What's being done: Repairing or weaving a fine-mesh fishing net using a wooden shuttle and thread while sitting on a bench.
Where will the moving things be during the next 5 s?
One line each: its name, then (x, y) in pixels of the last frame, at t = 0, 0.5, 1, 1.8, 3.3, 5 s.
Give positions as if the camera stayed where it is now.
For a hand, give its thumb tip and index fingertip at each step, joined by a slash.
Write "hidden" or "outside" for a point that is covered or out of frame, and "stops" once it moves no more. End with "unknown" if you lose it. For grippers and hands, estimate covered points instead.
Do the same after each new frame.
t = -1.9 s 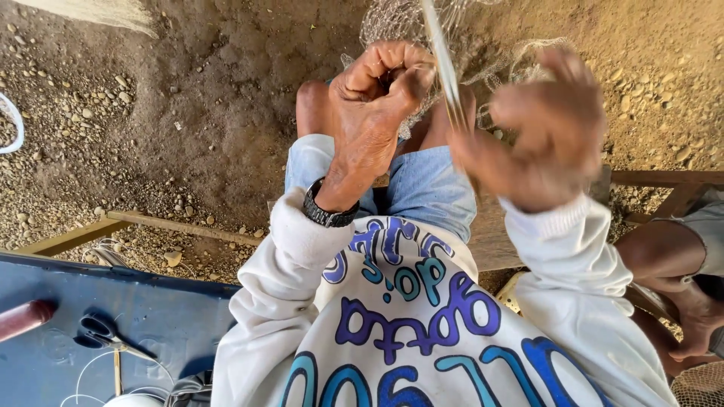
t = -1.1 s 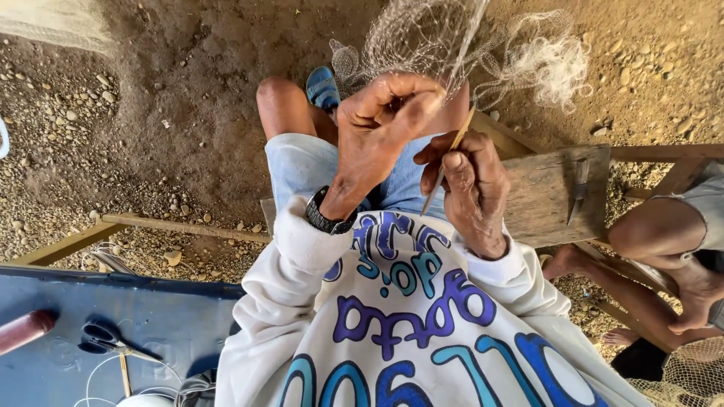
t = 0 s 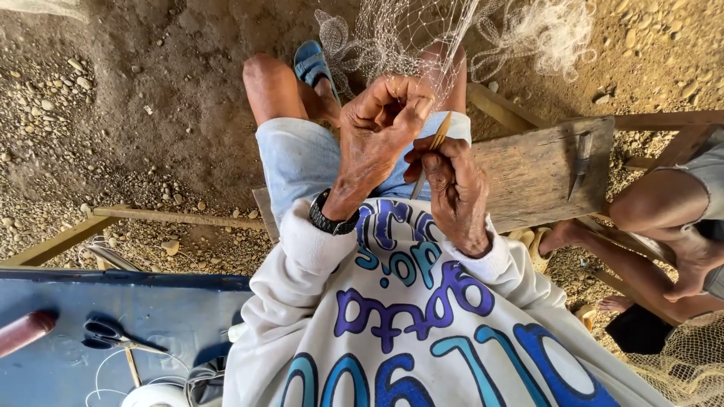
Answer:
wooden netting shuttle: (431, 155) (447, 149) (492, 152) (386, 195) (483, 29) (477, 144)
fine-mesh fishing net: (407, 41) (399, 41) (429, 32) (405, 31) outside outside
left hand: (425, 102)/(428, 104) (416, 96)/(417, 101) (454, 94)/(460, 74) (387, 175)/(434, 108) (403, 41)/(403, 34) (394, 14)/(398, 12)
right hand: (432, 160)/(422, 149) (446, 154)/(436, 144) (486, 162)/(474, 150) (391, 230)/(355, 203) (505, 14)/(505, 11) (493, 168)/(493, 153)

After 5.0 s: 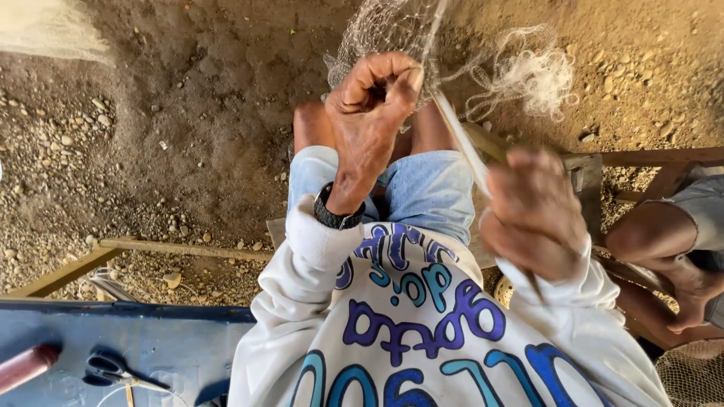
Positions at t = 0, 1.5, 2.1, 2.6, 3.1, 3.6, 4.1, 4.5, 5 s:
wooden netting shuttle: (484, 181) (461, 104) (468, 109) (485, 113) (483, 123) (475, 123) (509, 126) (516, 123) (507, 93)
fine-mesh fishing net: (390, 32) (400, 43) (416, 58) (428, 50) (407, 37) (401, 36) (383, 46) (410, 46) (441, 49)
left hand: (411, 78)/(414, 76) (424, 100)/(429, 70) (367, 121)/(406, 108) (381, 40)/(398, 18) (386, 54)/(402, 52) (436, 92)/(432, 59) (383, 79)/(399, 71) (421, 90)/(439, 77) (458, 100)/(485, 94)
right hand: (500, 202)/(498, 188) (414, 112)/(477, 77) (432, 116)/(425, 109) (454, 106)/(445, 110) (465, 123)/(456, 112) (430, 109)/(435, 109) (559, 131)/(491, 126) (547, 147)/(520, 132) (572, 69)/(570, 59)

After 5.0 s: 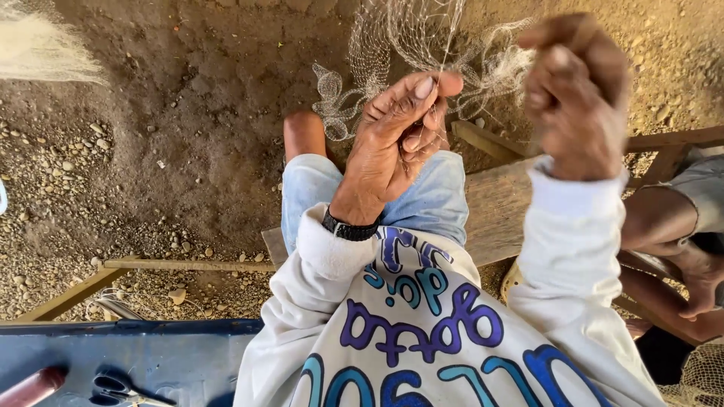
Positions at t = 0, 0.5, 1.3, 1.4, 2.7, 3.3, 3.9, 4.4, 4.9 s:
wooden netting shuttle: (475, 83) (466, 54) (422, 14) (398, 10) (567, 126) (449, 117) hidden hidden (493, 114)
fine-mesh fishing net: (405, 43) (387, 43) (373, 55) (365, 50) (404, 31) (395, 35) (387, 39) (398, 41) (383, 38)
left hand: (426, 93)/(453, 85) (420, 90)/(444, 92) (434, 101)/(453, 104) (410, 92)/(427, 87) (407, 74)/(425, 60) (411, 85)/(429, 75) (393, 82)/(413, 81) (414, 92)/(426, 89) (410, 96)/(420, 78)
right hand: (539, 55)/(535, 45) (448, 54)/(435, 60) (406, 10)/(390, 25) (417, 30)/(375, 4) (582, 100)/(587, 93) (458, 110)/(462, 109) unknown

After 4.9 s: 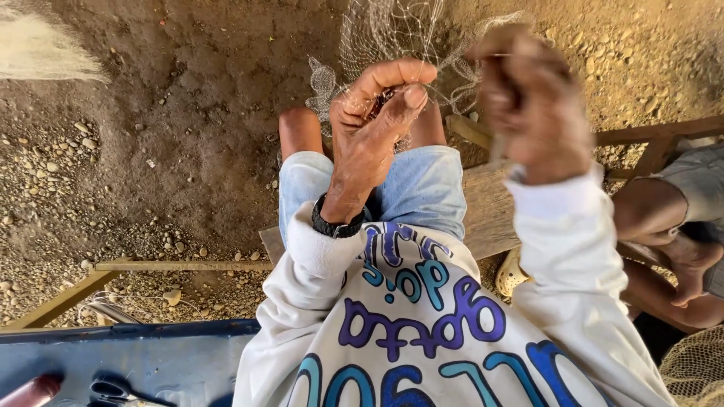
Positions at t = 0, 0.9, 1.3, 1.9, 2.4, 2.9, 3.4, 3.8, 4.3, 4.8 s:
wooden netting shuttle: (500, 113) (386, 34) (442, 115) (437, 191) (429, 317) (458, 98) (430, 106) (541, 132) (549, 73) (508, 44)
fine-mesh fishing net: (390, 36) (358, 33) (363, 23) (361, 28) (381, 32) (372, 27) (382, 28) (373, 30) (369, 43) (371, 44)
left hand: (418, 95)/(428, 77) (405, 93)/(417, 68) (409, 88)/(407, 12) (415, 88)/(416, 16) (435, 118)/(423, 39) (382, 83)/(401, 47) (389, 81)/(412, 50) (407, 93)/(406, 47) (389, 88)/(403, 67) (396, 94)/(395, 86)
right hand: (531, 47)/(494, 46) (406, 38)/(378, 59) (445, 40)/(415, 56) outside/(674, 274) (434, 334)/(399, 332) (476, 116)/(471, 107) (450, 116)/(448, 97) (636, 187)/(578, 172) (510, 57)/(494, 73) outside/(518, 6)

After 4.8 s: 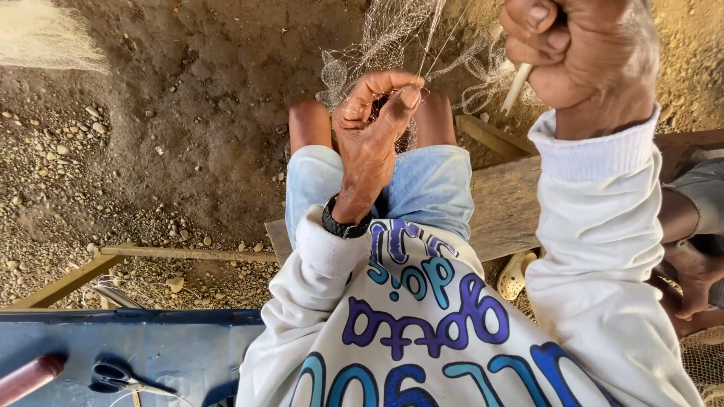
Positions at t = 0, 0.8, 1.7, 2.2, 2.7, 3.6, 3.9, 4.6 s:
wooden netting shuttle: (536, 45) (515, 41) hidden hidden hidden (629, 127) (592, 222) (486, 99)
fine-mesh fishing net: (393, 40) (381, 45) (392, 45) (387, 45) (385, 44) (415, 37) (423, 34) (409, 40)
left hand: (416, 92)/(415, 84) (405, 100)/(401, 91) (413, 98)/(413, 90) (410, 96)/(408, 88) (411, 95)/(408, 87) (433, 85)/(441, 88) (447, 105)/(445, 96) (416, 103)/(425, 95)
right hand: outside/(550, 5) outside unknown

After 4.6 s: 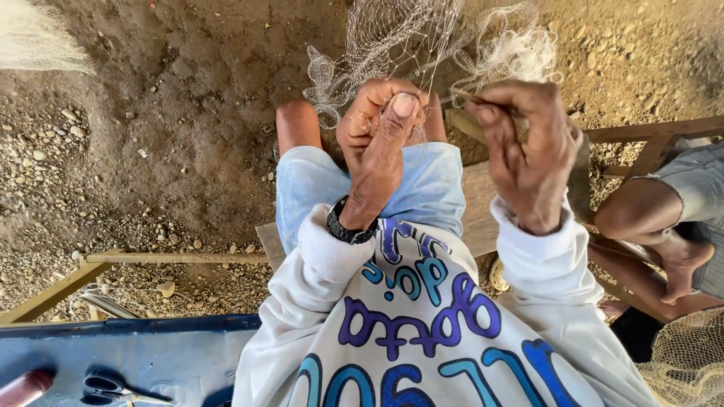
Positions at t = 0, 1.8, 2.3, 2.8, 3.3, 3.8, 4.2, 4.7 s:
wooden netting shuttle: (477, 101) (683, 273) (660, 121) (581, 144) (564, 139) (523, 142) (466, 88) (496, 88)
fine-mesh fishing net: (398, 43) (402, 38) (392, 17) (361, 26) (361, 27) (368, 30) (385, 32) (440, 5)
left hand: (407, 108)/(416, 99) (428, 95)/(425, 84) (395, 64)/(414, 41) (363, 76)/(379, 55) (345, 84)/(361, 77) (361, 95)/(378, 85) (381, 83)/(394, 75) (398, 37)/(437, 22)
right hand: (501, 104)/(494, 99) (633, 263)/(638, 274) outside/(717, 74) (610, 108)/(606, 96) (581, 114)/(581, 101) (530, 115)/(531, 112) (427, 65)/(438, 43) (463, 62)/(464, 58)

